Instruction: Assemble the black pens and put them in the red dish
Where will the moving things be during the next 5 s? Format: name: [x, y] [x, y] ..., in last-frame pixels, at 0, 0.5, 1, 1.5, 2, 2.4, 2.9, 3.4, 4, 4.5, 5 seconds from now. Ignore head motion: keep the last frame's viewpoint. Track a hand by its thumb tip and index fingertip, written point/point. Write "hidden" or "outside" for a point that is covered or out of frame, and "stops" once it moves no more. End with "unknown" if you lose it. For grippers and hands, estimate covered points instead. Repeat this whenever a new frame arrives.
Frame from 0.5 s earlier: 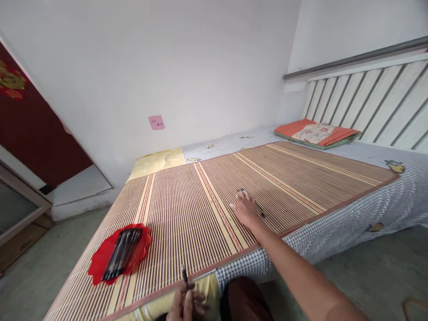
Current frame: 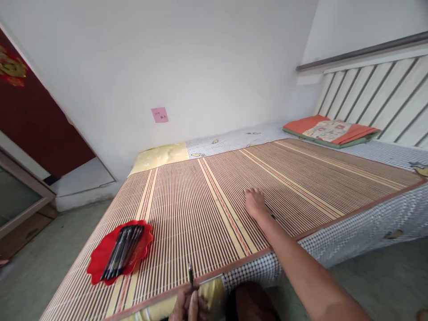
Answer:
black pen: hidden [192, 279] [202, 309] outside outside [106, 267] [115, 250] [115, 250] [115, 249] [116, 248] [117, 247]
black pen cap: [243, 200] [233, 205] [221, 273] outside outside hidden hidden hidden hidden hidden hidden
right hand: [248, 196]/[244, 193] [237, 206]/[236, 206] [216, 277]/[217, 272] outside outside outside outside outside outside outside outside

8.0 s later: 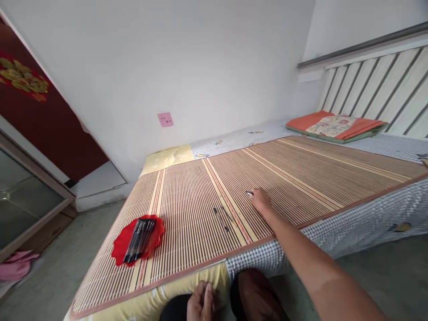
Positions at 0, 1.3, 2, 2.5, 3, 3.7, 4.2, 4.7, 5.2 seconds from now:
black pen barrel: [221, 220] [193, 271] [196, 272] [199, 273] [203, 280] [209, 283] [215, 282] [208, 279] [209, 278]
thin pen refill: [227, 214] [227, 214] [216, 226] [208, 261] [215, 278] [219, 260] [217, 270] hidden hidden
black pen cap: [249, 193] [237, 211] stops
left hand: [212, 283]/[211, 303] [205, 282]/[211, 278] unknown
right hand: [253, 195]/[252, 194] [216, 256]/[214, 260] [218, 239]/[221, 242] [205, 279]/[210, 274] [216, 254]/[215, 254] [233, 239]/[229, 235] [218, 250]/[216, 248] [234, 210]/[233, 207] [234, 227]/[233, 224]

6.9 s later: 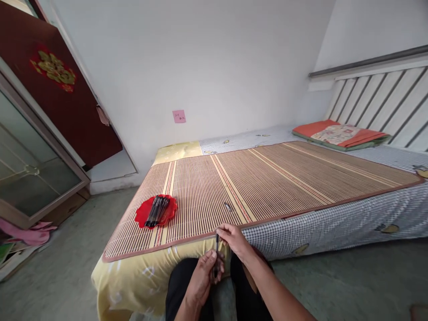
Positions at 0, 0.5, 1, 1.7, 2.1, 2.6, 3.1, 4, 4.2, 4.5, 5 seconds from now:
black pen barrel: [217, 250] [219, 255] [223, 254] [227, 262] [226, 266] [226, 265] [228, 263] [217, 252] [219, 252] stops
small pen tip: [217, 233] [223, 235] [227, 235] [226, 239] [227, 240] [225, 242] [227, 240] [216, 230] [219, 230] [221, 230] hidden
black pen cap: [227, 207] [227, 207] [227, 207] [227, 207] [227, 207] [227, 207] [227, 207] [228, 207] [228, 212] [224, 218] [221, 233]
left hand: [218, 251]/[223, 258] [222, 258]/[218, 267] [228, 259]/[223, 265] [229, 265]/[231, 274] [227, 260]/[228, 270] [232, 267]/[224, 273] [231, 265]/[230, 274] [219, 255]/[223, 253] [221, 256]/[224, 255] [221, 257]/[224, 256] [221, 259]/[225, 259]
right hand: [215, 229]/[217, 234] [225, 233]/[222, 236] [226, 236]/[225, 240] [225, 237]/[224, 240] [225, 236]/[229, 241] [224, 237]/[227, 243] [225, 237]/[226, 242] [225, 210]/[227, 210] [225, 212]/[225, 213] [221, 219]/[221, 218] [219, 235]/[220, 236]

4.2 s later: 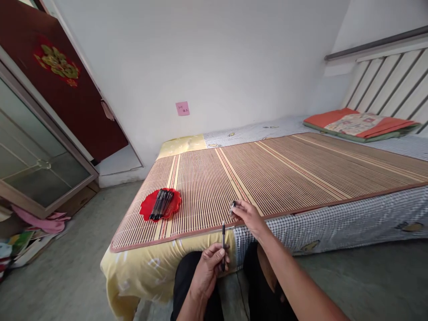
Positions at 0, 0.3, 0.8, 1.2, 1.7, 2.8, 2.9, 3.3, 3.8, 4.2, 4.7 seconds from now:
black pen barrel: [223, 246] [224, 246] [226, 248] [225, 244] [193, 229] [154, 207] [154, 207] [153, 206] hidden hidden hidden
black pen cap: [233, 206] [229, 212] [226, 228] [225, 229] [192, 218] hidden hidden hidden hidden hidden hidden
left hand: [225, 250]/[229, 248] [226, 251]/[229, 250] [226, 253]/[229, 253] [228, 253]/[230, 255] [196, 236]/[195, 236] [154, 207]/[154, 208] [153, 206]/[152, 207] [156, 206]/[152, 208] [154, 202]/[150, 203] [157, 203]/[154, 202] [158, 198]/[158, 204]
right hand: [230, 206]/[230, 207] [226, 213]/[226, 212] [223, 229]/[225, 230] [225, 241]/[226, 248] [221, 257]/[225, 266] [223, 258]/[228, 263] stops

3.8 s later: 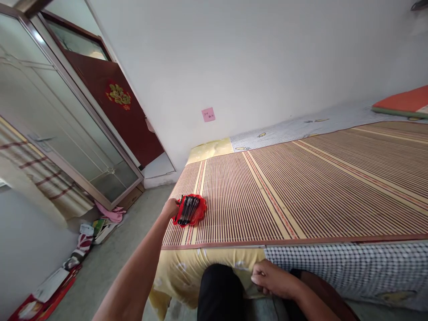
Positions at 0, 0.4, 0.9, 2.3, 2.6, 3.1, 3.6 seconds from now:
left hand: [183, 205]/[180, 206] [184, 207]/[183, 205] [185, 203]/[185, 208] [248, 278]/[252, 279] [223, 227]/[222, 207] [219, 217]/[215, 195] [221, 218]/[216, 196]

